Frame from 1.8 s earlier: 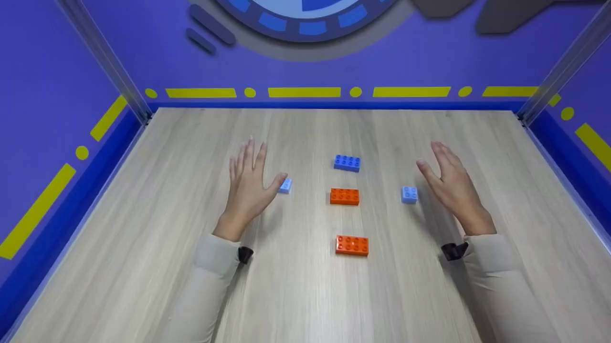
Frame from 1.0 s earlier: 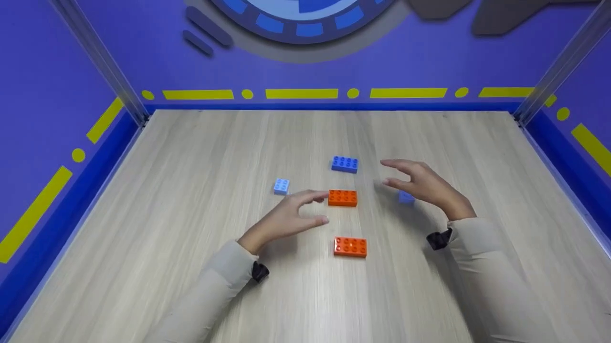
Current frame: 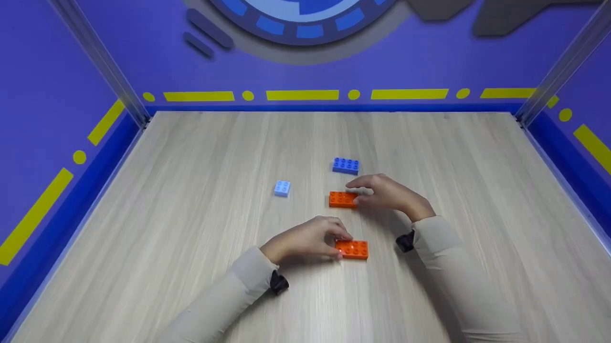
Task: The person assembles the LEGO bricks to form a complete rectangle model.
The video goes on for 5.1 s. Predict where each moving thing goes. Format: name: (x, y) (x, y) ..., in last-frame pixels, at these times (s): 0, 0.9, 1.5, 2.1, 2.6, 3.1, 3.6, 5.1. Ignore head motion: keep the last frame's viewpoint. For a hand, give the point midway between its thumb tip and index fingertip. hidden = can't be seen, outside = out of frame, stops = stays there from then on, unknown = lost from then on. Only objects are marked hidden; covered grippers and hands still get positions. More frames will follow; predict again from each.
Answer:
orange rectangular LEGO brick: (351, 250) (351, 248) (349, 245) (344, 240) (339, 235) (335, 230) (333, 226) (333, 222)
orange rectangular LEGO brick: (343, 199) (342, 199) (345, 202) (350, 203) (354, 206) (357, 209) (359, 210) (361, 213)
left hand: (350, 252) (349, 251) (346, 247) (340, 241) (336, 237) (332, 232) (331, 229) (331, 225)
right hand: (354, 198) (350, 205) (352, 207) (358, 208) (362, 211) (365, 214) (367, 216) (369, 219)

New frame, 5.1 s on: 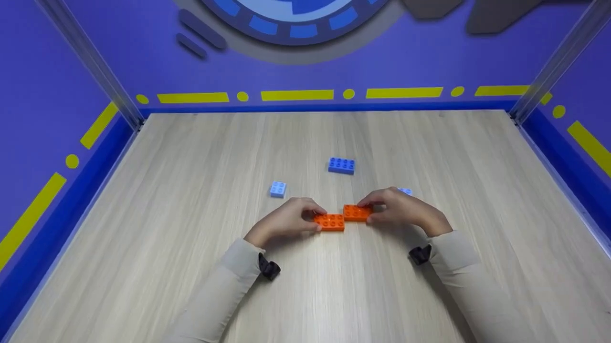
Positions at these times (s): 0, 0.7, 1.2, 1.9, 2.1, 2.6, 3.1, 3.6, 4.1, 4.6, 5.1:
right hand: (366, 218) (366, 219) (367, 221) (367, 223) (367, 222) (365, 215) (361, 192) (357, 180) (355, 171) stops

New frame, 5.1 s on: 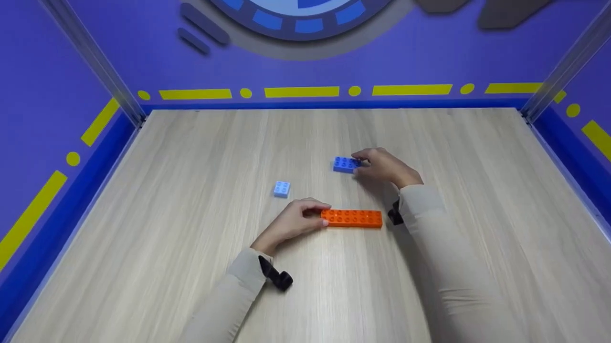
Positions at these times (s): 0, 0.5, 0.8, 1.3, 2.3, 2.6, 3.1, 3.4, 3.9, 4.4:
dark blue rectangular LEGO brick: (347, 165) (346, 166) (347, 169) (347, 174) (352, 180) (352, 183) (352, 188) (351, 192) (351, 201) (351, 207)
right hand: (357, 168) (354, 171) (354, 175) (355, 180) (360, 187) (360, 189) (361, 194) (362, 198) (362, 206) (362, 211)

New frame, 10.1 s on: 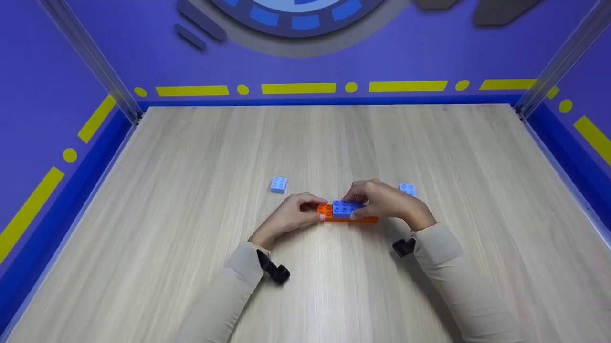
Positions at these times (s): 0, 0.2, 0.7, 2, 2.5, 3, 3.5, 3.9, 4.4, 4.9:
light blue square LEGO brick: (278, 185) (278, 185) (278, 185) (279, 186) (280, 189) (286, 193) (296, 194) (301, 196) (307, 199) (314, 204)
left hand: (330, 214) (329, 212) (308, 192) (285, 189) (286, 192) (290, 197) (299, 199) (304, 201) (310, 204) (318, 209)

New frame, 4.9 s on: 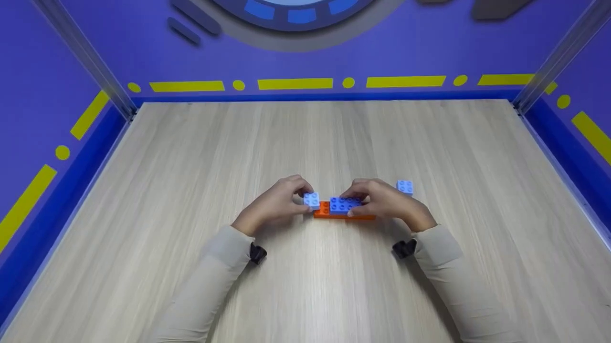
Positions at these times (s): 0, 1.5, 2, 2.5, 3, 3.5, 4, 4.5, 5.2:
light blue square LEGO brick: (311, 201) (323, 204) stops
left hand: (315, 207) (326, 210) stops
right hand: (348, 210) (348, 210) (348, 210) (347, 210) (347, 210) (347, 210) (347, 211) (348, 211) (357, 199)

